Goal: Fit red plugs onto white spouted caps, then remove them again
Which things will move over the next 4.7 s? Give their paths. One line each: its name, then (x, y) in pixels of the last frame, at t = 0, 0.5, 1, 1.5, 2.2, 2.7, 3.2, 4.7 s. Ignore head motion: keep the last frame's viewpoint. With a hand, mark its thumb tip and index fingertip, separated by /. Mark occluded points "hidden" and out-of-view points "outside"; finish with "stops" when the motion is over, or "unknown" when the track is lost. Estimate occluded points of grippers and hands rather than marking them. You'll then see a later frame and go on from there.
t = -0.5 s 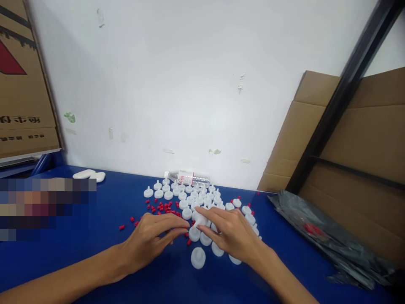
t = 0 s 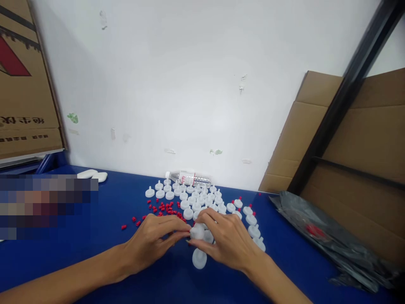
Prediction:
white spouted cap: (197, 231) (195, 233) (199, 223) (241, 204) (240, 226) (240, 226) (240, 226) hidden
small red plug: hidden (187, 231) (193, 224) (241, 197) (243, 220) stops
white spouted cap: (254, 231) (254, 231) (254, 231) (254, 231) (254, 231) (255, 231) (253, 202) (197, 228)
left hand: (187, 234)/(191, 231) (186, 231)/(185, 241) (189, 231)/(194, 229) (183, 235)/(187, 232) (184, 237)/(187, 238) (181, 236)/(183, 238) (180, 235)/(186, 238) (183, 230)/(192, 223)
right hand: (191, 240)/(198, 224) (191, 244)/(194, 228) (204, 229)/(198, 219) (239, 197)/(245, 201) (249, 213)/(253, 218) (258, 238)/(252, 229) (250, 204)/(251, 203) (195, 236)/(192, 215)

